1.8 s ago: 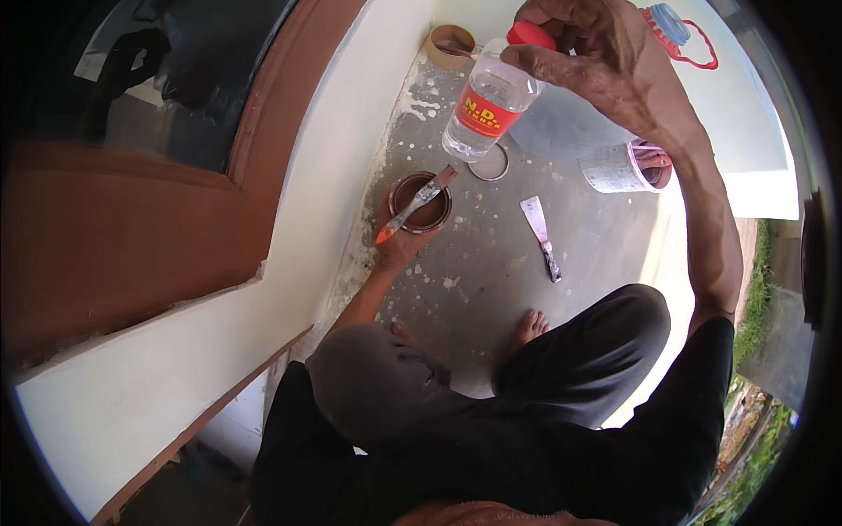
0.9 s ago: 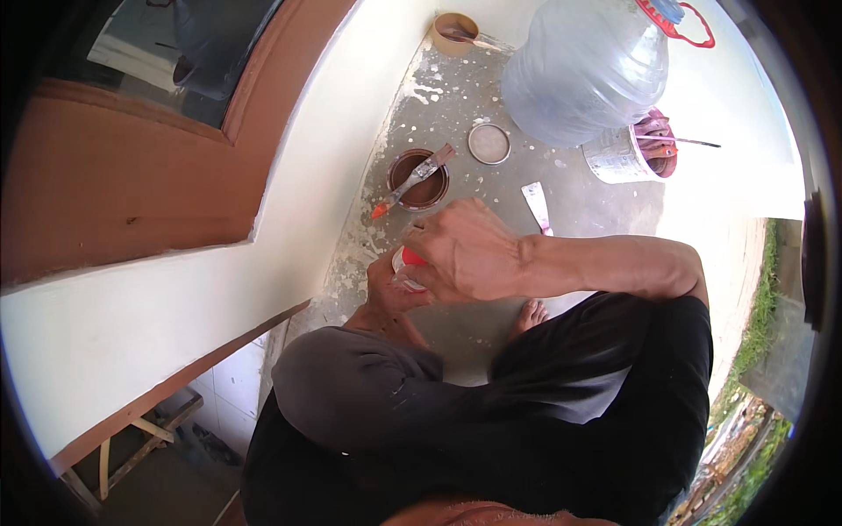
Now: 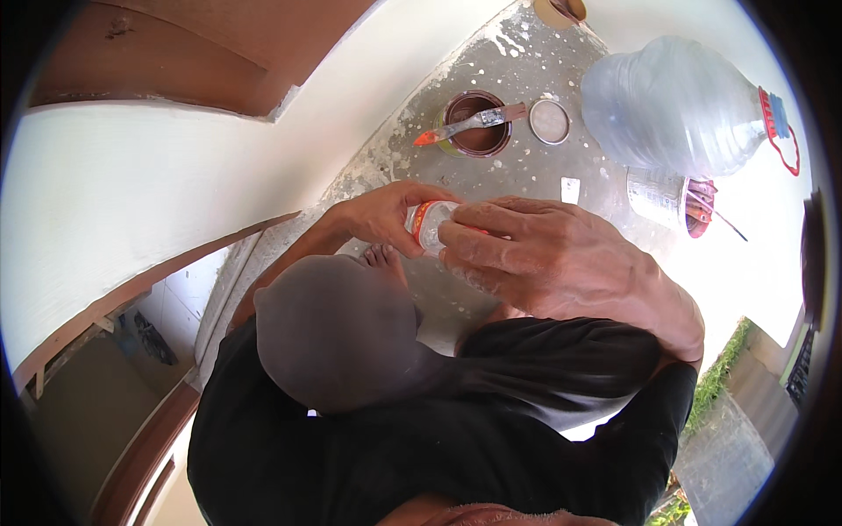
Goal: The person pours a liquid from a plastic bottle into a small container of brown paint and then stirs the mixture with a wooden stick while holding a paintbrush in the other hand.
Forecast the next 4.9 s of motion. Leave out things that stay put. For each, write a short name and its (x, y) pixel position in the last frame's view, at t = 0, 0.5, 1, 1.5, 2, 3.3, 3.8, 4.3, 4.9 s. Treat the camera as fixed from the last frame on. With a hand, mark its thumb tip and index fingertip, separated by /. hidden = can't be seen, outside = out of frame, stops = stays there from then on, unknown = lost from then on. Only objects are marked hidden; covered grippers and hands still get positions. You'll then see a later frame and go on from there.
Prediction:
clear plastic bottle with red label: (432, 226) (390, 205) (357, 190) (349, 174) (357, 168) (418, 141) stops
red bottle cap: (499, 209) (510, 200) (517, 194) (500, 225) stops
paintbrush with orange-tipped handle: (472, 124) (472, 124) (472, 124) (472, 124) (455, 130) (614, 110) stops
left hand: (423, 258)/(463, 215) (398, 253)/(431, 209) (376, 220)/(385, 175) (370, 195)/(365, 154) (377, 188)/(367, 159) (418, 169)/(416, 141) (419, 167)/(412, 136) stops
right hand: (493, 282)/(469, 252) (460, 241)/(445, 224) (519, 211)/(520, 197) (505, 216)/(502, 209) (478, 144)/(480, 133) (617, 120)/(621, 108) (615, 120)/(619, 110) (616, 122)/(619, 113) (612, 122)/(615, 117)

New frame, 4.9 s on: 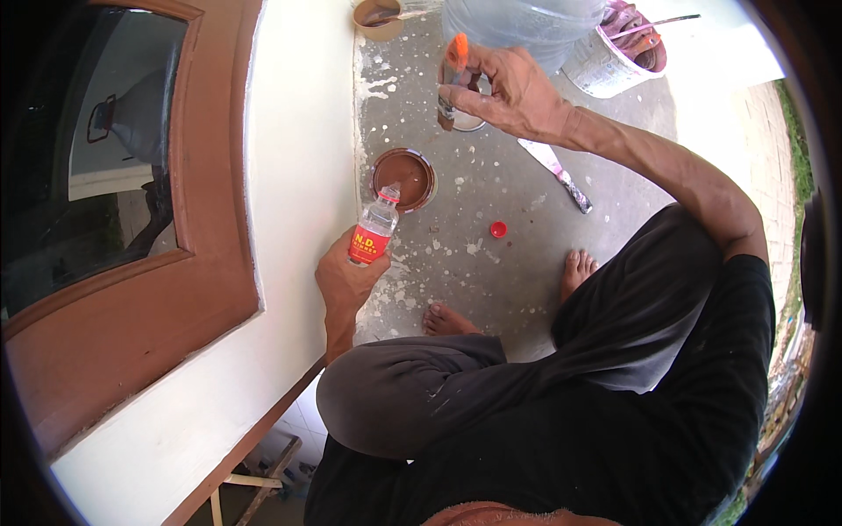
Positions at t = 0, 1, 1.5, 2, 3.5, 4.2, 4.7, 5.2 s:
clear plastic bottle with red label: (374, 230) (357, 235) (347, 270) (369, 273) (475, 238) (501, 243) (508, 229) (499, 203)
red bottle cap: (497, 229) (497, 229) (497, 229) (497, 229) (484, 219) (509, 224) (523, 212) (510, 174)
paintbrush with orange-tipped handle: (453, 79) (422, 144) (395, 194) (393, 193) (400, 174) stops
left hand: (389, 253)/(368, 232) (382, 244)/(362, 214) (380, 272)/(352, 245) (399, 277)/(375, 250) (490, 258)/(476, 221) (503, 276)/(510, 236) (523, 246)/(503, 205) (529, 222)/(479, 173)
right hand: (452, 93)/(459, 80) (436, 147)/(426, 134) (405, 193)/(407, 186) (431, 212)/(419, 200) (508, 227)/(482, 210) (533, 232)/(525, 213) (516, 215)/(544, 201) (506, 186)/(543, 169)

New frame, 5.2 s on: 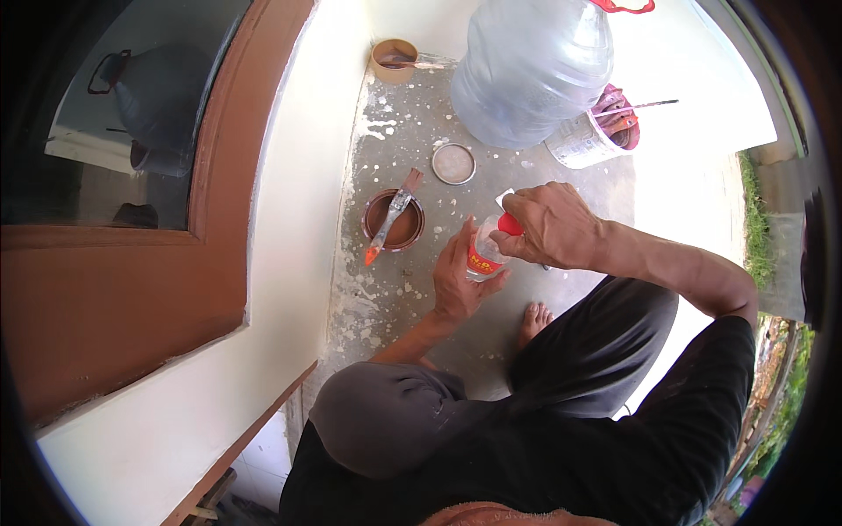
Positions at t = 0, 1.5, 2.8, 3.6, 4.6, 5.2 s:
clear plastic bottle with red label: (488, 250) (417, 104) stops
red bottle cap: (510, 224) (419, 77) stops
paintbrush with orange-tipped handle: (395, 213) (395, 213) (396, 210) (353, 209) (338, 213) (349, 212)
wooden stirring stick: (418, 62) (415, 64) (460, 92) (405, 203) (392, 212) hidden
left hand: (507, 270)/(469, 222) (390, 276)/(355, 244) (373, 249)/(378, 251) (329, 261)/(337, 255) (318, 258)/(327, 252) (327, 262)/(336, 255)
right hand: (502, 235)/(532, 223) (420, 57)/(428, 53) (505, 85)/(500, 86) (423, 199)/(421, 196) (398, 200)/(400, 193) (409, 204)/(407, 197)

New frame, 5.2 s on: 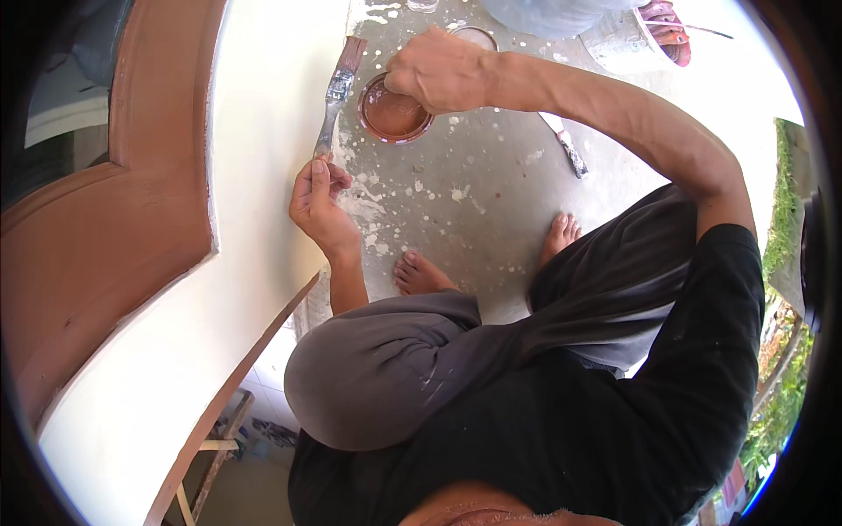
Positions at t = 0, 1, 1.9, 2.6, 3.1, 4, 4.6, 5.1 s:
right hand: (415, 89)/(413, 81) (415, 94)/(414, 91) (403, 98)/(407, 90) (410, 110)/(411, 100) (405, 102)/(410, 94) stops

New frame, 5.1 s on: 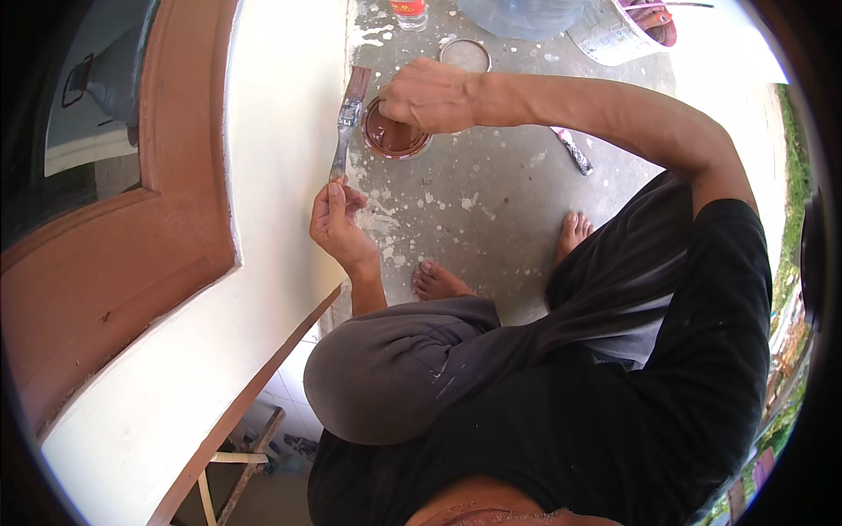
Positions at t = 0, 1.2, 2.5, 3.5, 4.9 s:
wooden stirring stick: (391, 124) (399, 128) hidden (416, 118) (413, 123)

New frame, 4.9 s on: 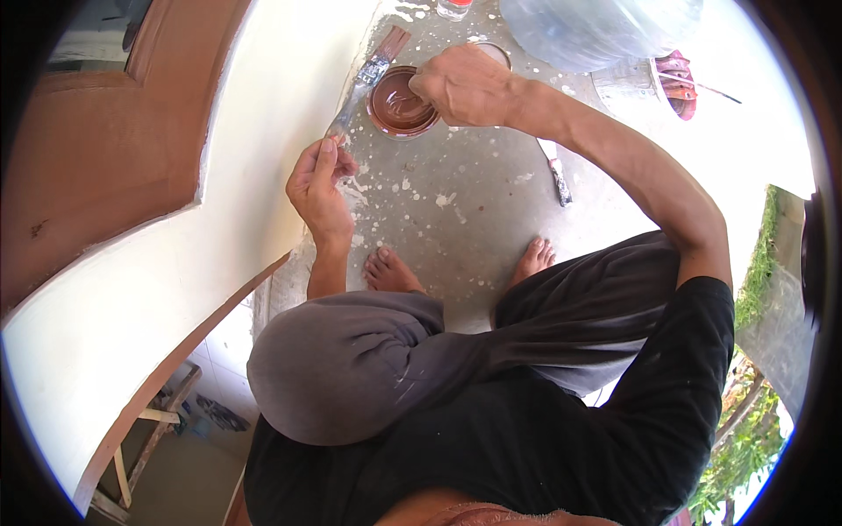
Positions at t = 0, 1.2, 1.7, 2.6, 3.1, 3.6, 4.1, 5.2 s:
wooden stirring stick: (424, 105) (424, 106) (408, 76) (411, 89) (410, 106) (418, 113) (422, 104) (415, 110)
right hand: (432, 93)/(437, 87) (433, 95)/(440, 90) (430, 76)/(426, 71) (424, 86)/(431, 83) (423, 98)/(428, 93) (426, 101)/(436, 98) stops

